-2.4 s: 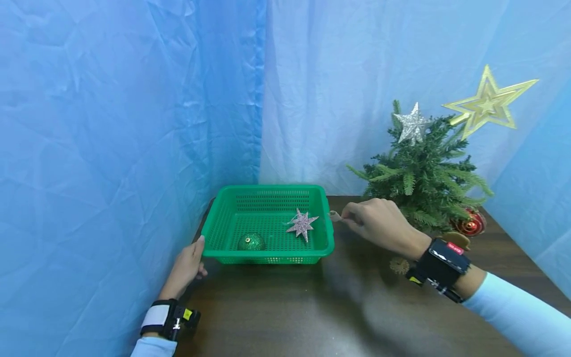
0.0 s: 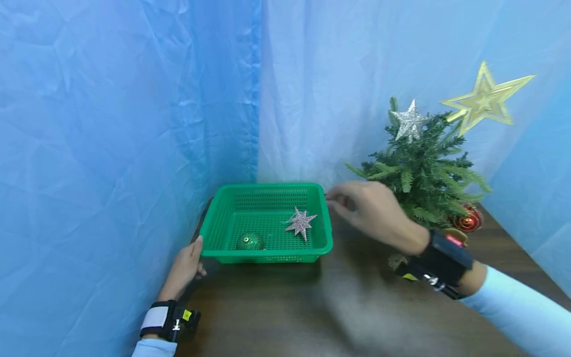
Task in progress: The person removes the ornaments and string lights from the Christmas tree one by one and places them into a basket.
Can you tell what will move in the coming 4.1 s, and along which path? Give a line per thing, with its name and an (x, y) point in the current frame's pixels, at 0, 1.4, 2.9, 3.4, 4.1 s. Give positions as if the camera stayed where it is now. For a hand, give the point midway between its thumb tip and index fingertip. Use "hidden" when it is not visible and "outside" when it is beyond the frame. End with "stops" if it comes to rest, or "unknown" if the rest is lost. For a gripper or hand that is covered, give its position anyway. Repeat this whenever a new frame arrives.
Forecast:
large gold star topper: (484, 101) (485, 100) (463, 100) (431, 115) (395, 135)
right hand: (329, 202) (506, 122) (485, 128) (458, 136) (426, 149)

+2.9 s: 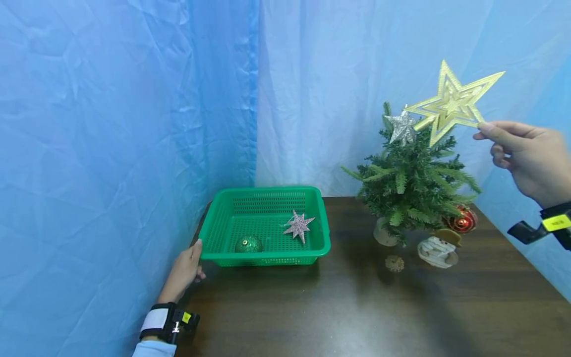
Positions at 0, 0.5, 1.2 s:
large gold star topper: (451, 104) (422, 118) (388, 138)
right hand: (474, 131) (448, 139) (418, 151)

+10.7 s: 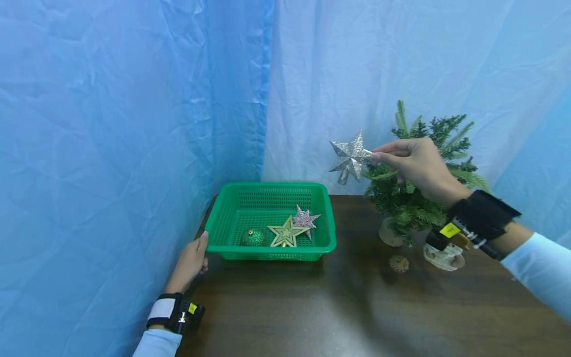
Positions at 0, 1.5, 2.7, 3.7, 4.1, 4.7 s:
silver glitter star topper: hidden (331, 184) (310, 222) (298, 233) (288, 232) (288, 232)

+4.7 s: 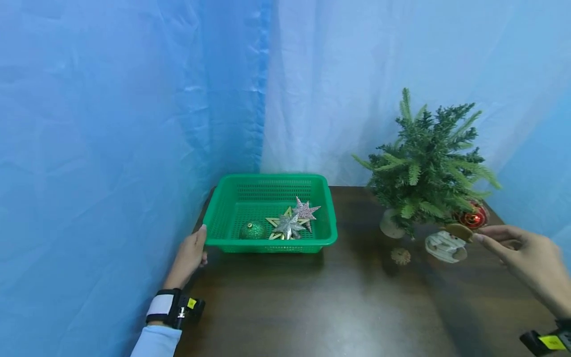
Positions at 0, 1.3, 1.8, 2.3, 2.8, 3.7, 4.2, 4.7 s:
white and gold Santa ornament: (448, 243) (459, 239) (478, 238) (483, 240) (472, 242) (451, 239) (432, 239) (409, 237)
right hand: (469, 234) (480, 214) (491, 207) (501, 207) (496, 207) (467, 203) (446, 205) (422, 202)

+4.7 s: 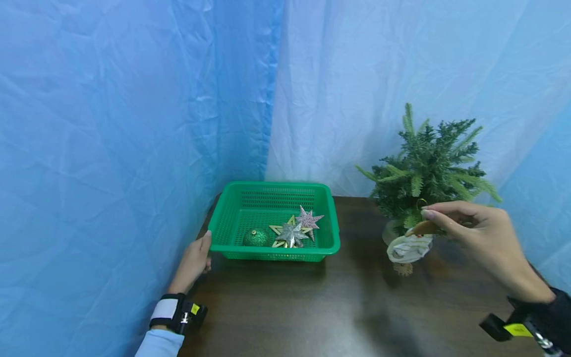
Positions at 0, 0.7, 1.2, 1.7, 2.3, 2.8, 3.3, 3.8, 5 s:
white and gold Santa ornament: (411, 245) (379, 245) (364, 244) (344, 238) (326, 232) (313, 230) (300, 237) (289, 240) (289, 240)
right hand: (424, 212) (389, 216) (370, 216) (347, 210) (328, 204) (312, 206) (296, 220) (335, 258) (412, 249)

